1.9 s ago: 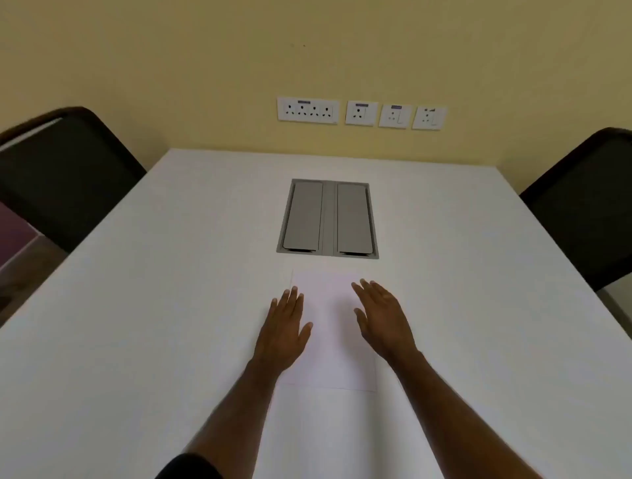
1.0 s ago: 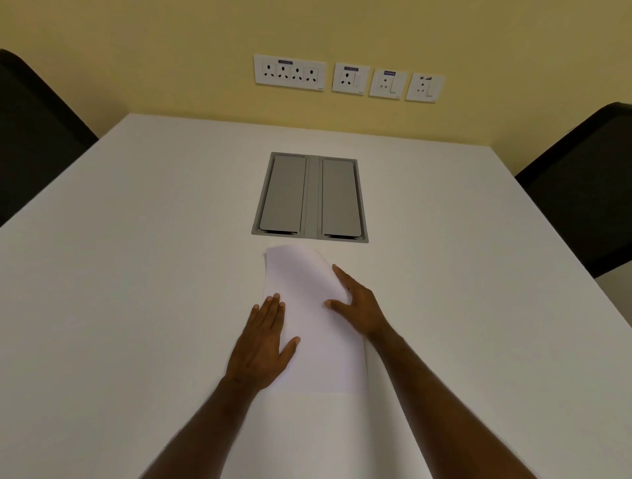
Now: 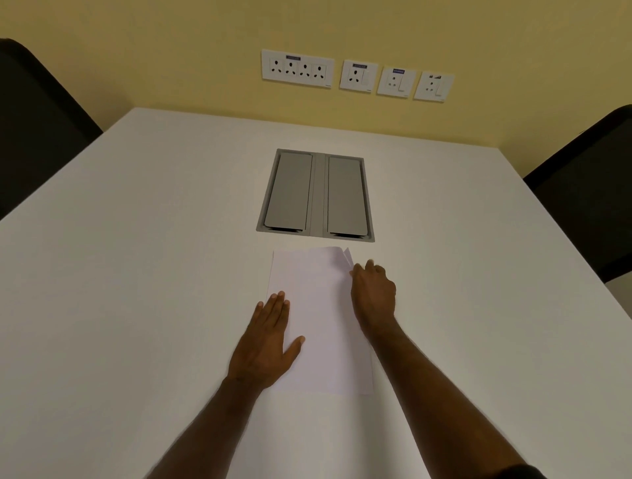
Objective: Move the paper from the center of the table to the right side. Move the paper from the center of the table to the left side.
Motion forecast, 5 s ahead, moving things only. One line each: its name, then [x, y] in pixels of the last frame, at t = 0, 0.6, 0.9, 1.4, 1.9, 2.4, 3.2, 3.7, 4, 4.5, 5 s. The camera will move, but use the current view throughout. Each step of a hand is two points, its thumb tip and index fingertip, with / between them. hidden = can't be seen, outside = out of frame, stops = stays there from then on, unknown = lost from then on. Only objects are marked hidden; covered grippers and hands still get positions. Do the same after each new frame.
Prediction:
white paper sheet: [318, 320] [309, 319] [324, 299] [546, 392] outside outside outside stops
left hand: [300, 333]/[284, 301] [280, 315]/[262, 282] [245, 274]/[247, 258] outside outside outside outside/[305, 478] [277, 373]/[258, 334] [280, 351]/[261, 321] [279, 352]/[266, 319] [279, 352]/[266, 319]
right hand: [363, 280]/[361, 274] [337, 273]/[338, 276] [416, 257]/[414, 255] unknown

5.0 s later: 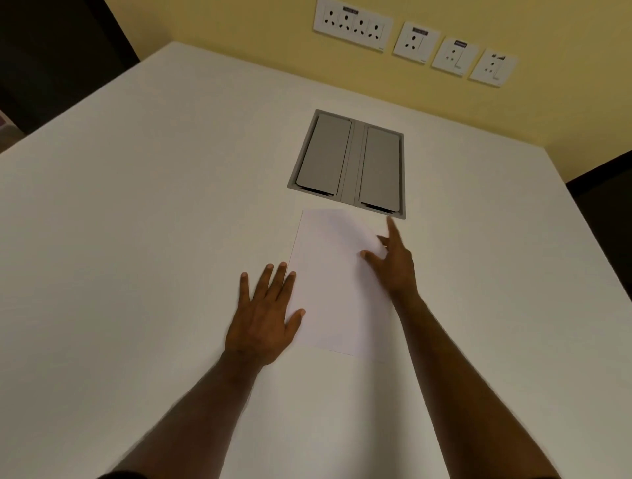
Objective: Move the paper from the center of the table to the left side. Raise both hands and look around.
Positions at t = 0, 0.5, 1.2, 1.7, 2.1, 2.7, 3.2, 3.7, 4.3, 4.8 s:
white paper sheet: [340, 281] [339, 288] [32, 278] outside outside outside outside stops
left hand: [300, 308]/[289, 275] [297, 306]/[281, 270] outside/[76, 370] outside outside outside outside unknown
right hand: [364, 248]/[393, 219] [368, 251]/[374, 255] [140, 269]/[149, 231] outside outside outside outside unknown

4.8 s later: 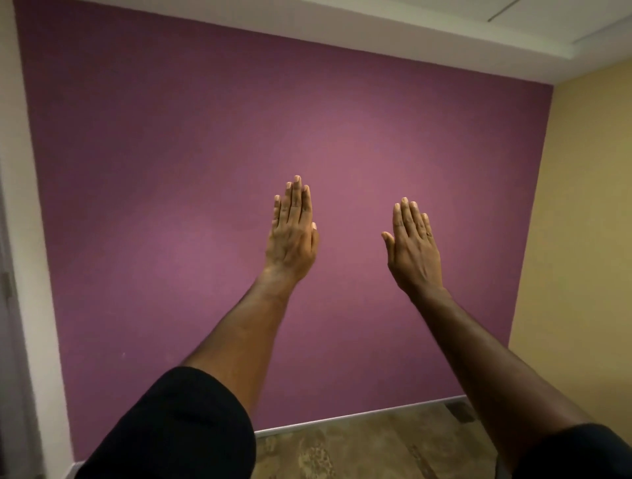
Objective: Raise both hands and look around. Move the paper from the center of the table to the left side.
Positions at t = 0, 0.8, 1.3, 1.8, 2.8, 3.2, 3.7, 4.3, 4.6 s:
left hand: [308, 224]/[302, 189] [393, 198]/[392, 181] [452, 201]/[453, 186] [551, 214]/[557, 196] outside outside outside outside outside
right hand: [387, 232]/[401, 208] [438, 204]/[449, 190] [488, 201]/[502, 187] [598, 211]/[623, 195] outside outside outside unknown

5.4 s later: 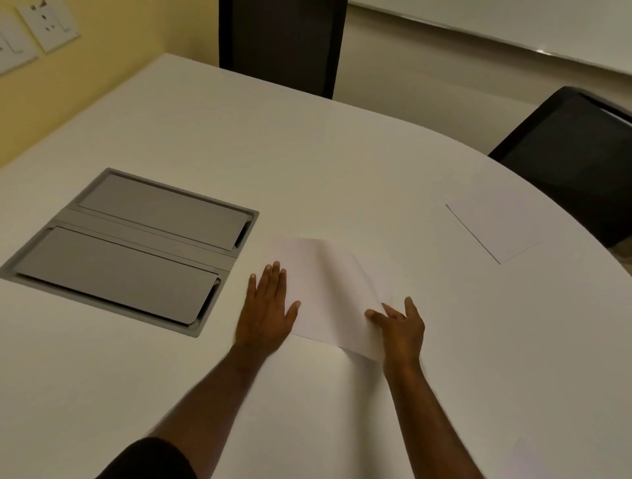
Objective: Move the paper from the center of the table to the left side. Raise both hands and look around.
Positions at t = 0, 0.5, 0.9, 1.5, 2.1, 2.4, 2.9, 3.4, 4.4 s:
white paper sheet: [334, 296] [218, 323] hidden outside outside outside outside hidden hidden
left hand: [295, 300]/[279, 273] [203, 293]/[205, 279] outside outside outside outside outside unknown
right hand: [365, 312]/[408, 299] [228, 313]/[256, 267] unknown

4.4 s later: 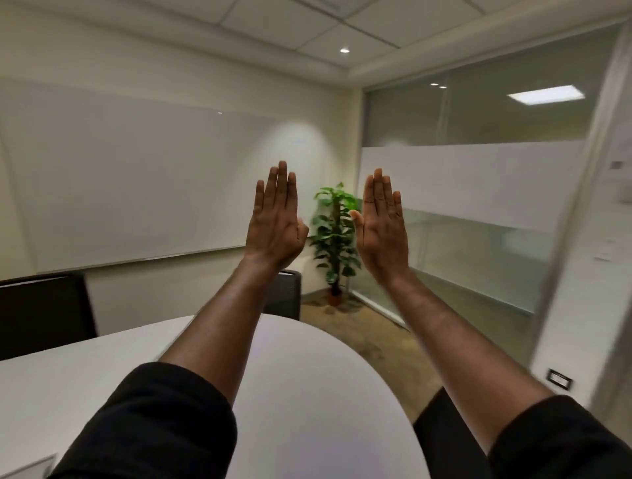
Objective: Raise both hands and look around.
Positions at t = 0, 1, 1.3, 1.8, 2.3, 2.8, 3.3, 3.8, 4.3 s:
left hand: [294, 220]/[288, 175] [533, 218]/[526, 188] [513, 211]/[506, 186] [461, 194]/[455, 175] [419, 188]/[414, 173] [361, 183]/[357, 170] [307, 176]/[303, 164] [262, 170]/[258, 159] [205, 175]/[199, 163]
right hand: [357, 210]/[375, 180] [588, 211]/[599, 189] [543, 212]/[550, 193] [476, 190]/[480, 177] [429, 185]/[429, 173] [370, 179]/[370, 170] [318, 172]/[317, 164] [270, 168]/[268, 160] [215, 170]/[211, 162]

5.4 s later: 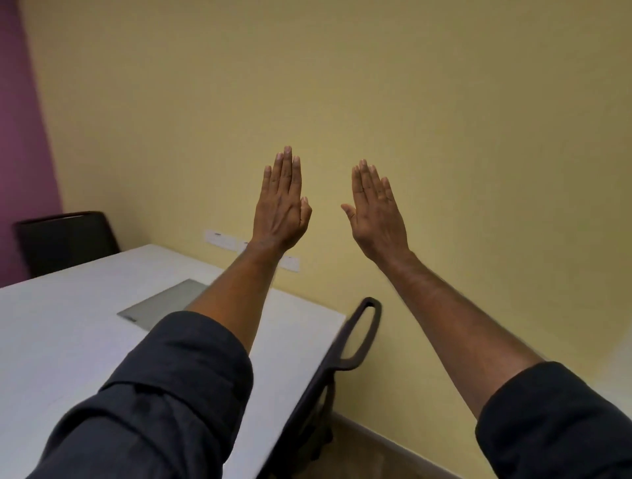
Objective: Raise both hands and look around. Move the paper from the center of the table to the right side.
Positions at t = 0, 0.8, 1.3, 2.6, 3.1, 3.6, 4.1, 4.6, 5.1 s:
white paper sheet: hidden hidden [63, 367] [63, 367] [62, 364] [80, 344] [134, 285] [223, 296] [255, 343]
left hand: [300, 198]/[290, 161] [78, 203]/[57, 176] [47, 278]/[17, 271] [50, 380]/[22, 383] [50, 381]/[22, 383] [45, 356]/[12, 355] [117, 293]/[109, 290] [199, 312]/[202, 314] [234, 345]/[236, 350]
right hand: [346, 203]/[359, 170] [141, 191]/[147, 169] [97, 246]/[97, 231] [67, 356]/[64, 341] [75, 350]/[76, 332] [96, 335]/[81, 332] [161, 270]/[171, 255] [239, 293]/[244, 294] [264, 328]/[265, 327]

